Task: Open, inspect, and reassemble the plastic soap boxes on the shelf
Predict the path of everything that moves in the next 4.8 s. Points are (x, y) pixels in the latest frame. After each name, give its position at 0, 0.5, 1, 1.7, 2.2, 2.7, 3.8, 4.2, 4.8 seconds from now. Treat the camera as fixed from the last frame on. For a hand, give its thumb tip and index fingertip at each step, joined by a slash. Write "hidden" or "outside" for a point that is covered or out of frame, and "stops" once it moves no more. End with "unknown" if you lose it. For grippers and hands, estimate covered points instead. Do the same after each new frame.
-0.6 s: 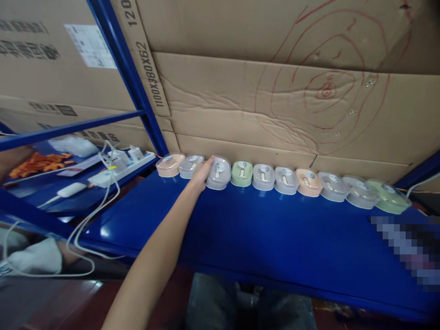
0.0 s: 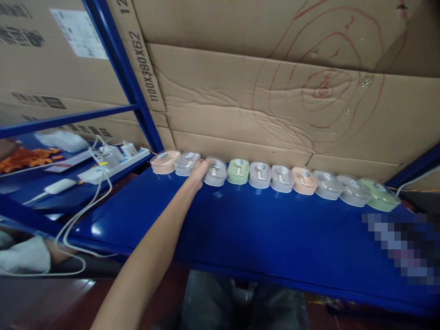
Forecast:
clear lid of gray soap box: (187, 160) (187, 160) (187, 160) (187, 160) (187, 160) (187, 160) (187, 160) (187, 160) (196, 160)

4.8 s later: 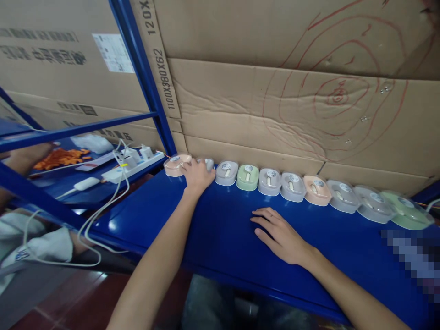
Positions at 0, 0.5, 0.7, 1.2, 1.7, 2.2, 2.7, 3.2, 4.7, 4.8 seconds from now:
gray soap box: (204, 167) (206, 169) (206, 169) (224, 155) (279, 193) (270, 206) (267, 200) (263, 201) hidden (295, 190)
clear lid of gray soap box: (205, 164) (207, 166) (207, 165) (224, 151) (280, 190) (272, 204) (271, 200) (280, 205) (275, 217) (275, 217)
cream soap box tray: hidden hidden hidden hidden hidden hidden hidden hidden (265, 193) (256, 185)
left hand: (213, 169)/(204, 164) (215, 176)/(203, 166) (214, 177)/(202, 165) (229, 167)/(218, 149) (278, 217)/(278, 187) (262, 178)/(275, 187) (268, 181)/(273, 174) (266, 181)/(272, 178) (260, 177)/(268, 181) (250, 166)/(262, 173)
right hand: (256, 231)/(248, 222) (256, 231)/(248, 222) (256, 231)/(248, 222) (258, 224)/(251, 214) (281, 196)/(276, 195) (280, 205)/(271, 198) (278, 200)/(284, 184) (273, 204)/(286, 181) unknown

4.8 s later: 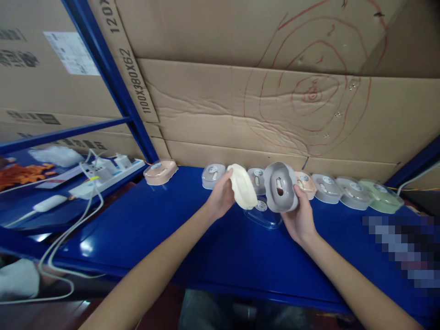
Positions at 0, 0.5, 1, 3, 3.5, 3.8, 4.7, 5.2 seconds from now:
gray soap box: (280, 187) (272, 193) (257, 199) (252, 199) (248, 196) (244, 190) (202, 155) (190, 174)
clear lid of gray soap box: (263, 215) (263, 215) hidden (260, 198) (255, 195) (247, 188) (202, 151) (190, 170)
left hand: (234, 168)/(248, 174) (228, 169)/(248, 173) (245, 180)/(263, 182) (251, 186)/(253, 177) (256, 189)/(249, 177) (248, 180)/(245, 176) (198, 150)/(200, 150) (183, 162)/(183, 164)
right hand: (292, 183)/(281, 175) (267, 197)/(272, 179) (251, 212)/(263, 183) (261, 210)/(268, 184) (257, 208)/(260, 182) (264, 188)/(256, 186) (270, 187)/(260, 197) (268, 189)/(259, 200)

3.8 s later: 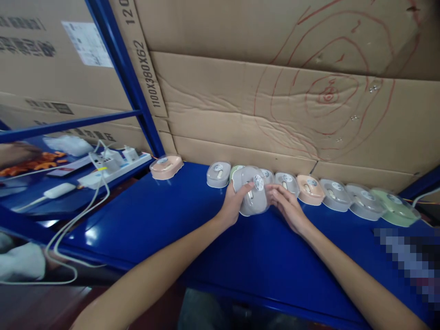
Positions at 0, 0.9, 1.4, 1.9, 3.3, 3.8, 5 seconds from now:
gray soap box: (251, 191) (210, 152) (196, 170) stops
clear lid of gray soap box: (254, 189) (210, 148) (196, 166) stops
peach soap box: (166, 167) (166, 167) (166, 167) (166, 167) (159, 160) (271, 177) (257, 193)
clear lid of peach soap box: (166, 163) (166, 163) (166, 163) (166, 163) (158, 156) (271, 174) (262, 194)
left hand: (255, 181)/(251, 176) (206, 146)/(207, 147) (189, 158)/(188, 161) (196, 164)/(194, 165) (174, 163)/(153, 157) (269, 196)/(265, 170) (256, 175)/(268, 188)
right hand: (271, 190)/(262, 187) (277, 190)/(266, 199) (274, 192)/(264, 202) (274, 192)/(263, 203) (272, 192)/(262, 204) (282, 191)/(266, 195) (270, 197)/(271, 190)

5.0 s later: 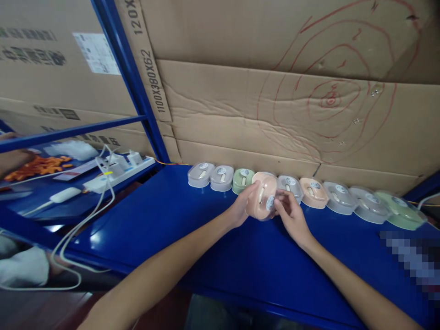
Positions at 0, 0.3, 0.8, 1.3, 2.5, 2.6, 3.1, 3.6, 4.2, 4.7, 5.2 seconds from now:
peach soap box: (262, 196) (264, 203) hidden hidden (264, 203) (263, 203) (265, 205) (281, 196) (265, 203) (262, 203) (261, 204)
clear lid of peach soap box: (267, 198) (274, 206) (275, 204) (274, 204) (273, 203) (272, 203) (275, 205) (293, 196) (276, 204) (272, 205) (276, 202)
cream soap box tray: hidden hidden hidden hidden hidden hidden hidden (247, 191) (256, 202) hidden hidden
left hand: (260, 179)/(271, 191) (273, 191)/(263, 184) unknown
right hand: (274, 201)/(274, 194) (266, 213)/(268, 191) (281, 200)/(272, 193) (275, 204)/(271, 186) (261, 217)/(276, 185) (261, 218)/(277, 186) (262, 213)/(274, 185) (286, 197)/(282, 185) (260, 214)/(278, 185) (257, 217)/(277, 187) (269, 211)/(280, 186)

